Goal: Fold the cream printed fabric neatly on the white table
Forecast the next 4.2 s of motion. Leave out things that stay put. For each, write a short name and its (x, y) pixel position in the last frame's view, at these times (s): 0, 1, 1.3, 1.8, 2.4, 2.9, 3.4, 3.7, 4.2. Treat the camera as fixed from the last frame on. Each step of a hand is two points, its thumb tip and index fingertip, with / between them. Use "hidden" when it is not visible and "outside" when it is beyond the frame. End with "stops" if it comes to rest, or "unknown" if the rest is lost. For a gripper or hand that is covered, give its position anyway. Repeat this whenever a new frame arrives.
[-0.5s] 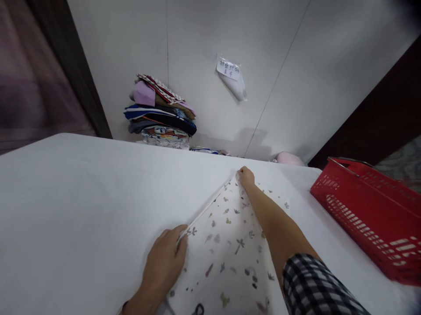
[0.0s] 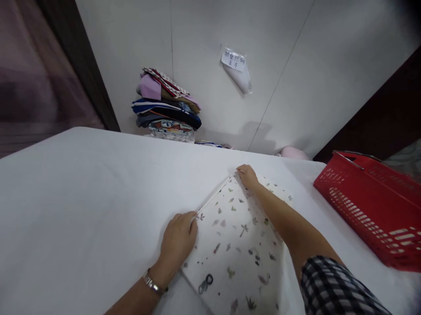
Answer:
left hand: (194, 221)/(197, 216) (195, 221)/(197, 215) (196, 222)/(198, 216) (196, 222)/(199, 217) (195, 221)/(197, 220) (197, 221)/(197, 221) (200, 223)/(198, 218) (198, 223)/(195, 223) (195, 221)/(192, 229)
right hand: (240, 171)/(236, 170) (232, 181)/(229, 181) (232, 181)/(228, 182) (232, 178)/(229, 178) (232, 181)/(225, 178) (225, 192)/(220, 192) (225, 189)/(222, 192) (224, 190)/(221, 192) (223, 191)/(218, 193)

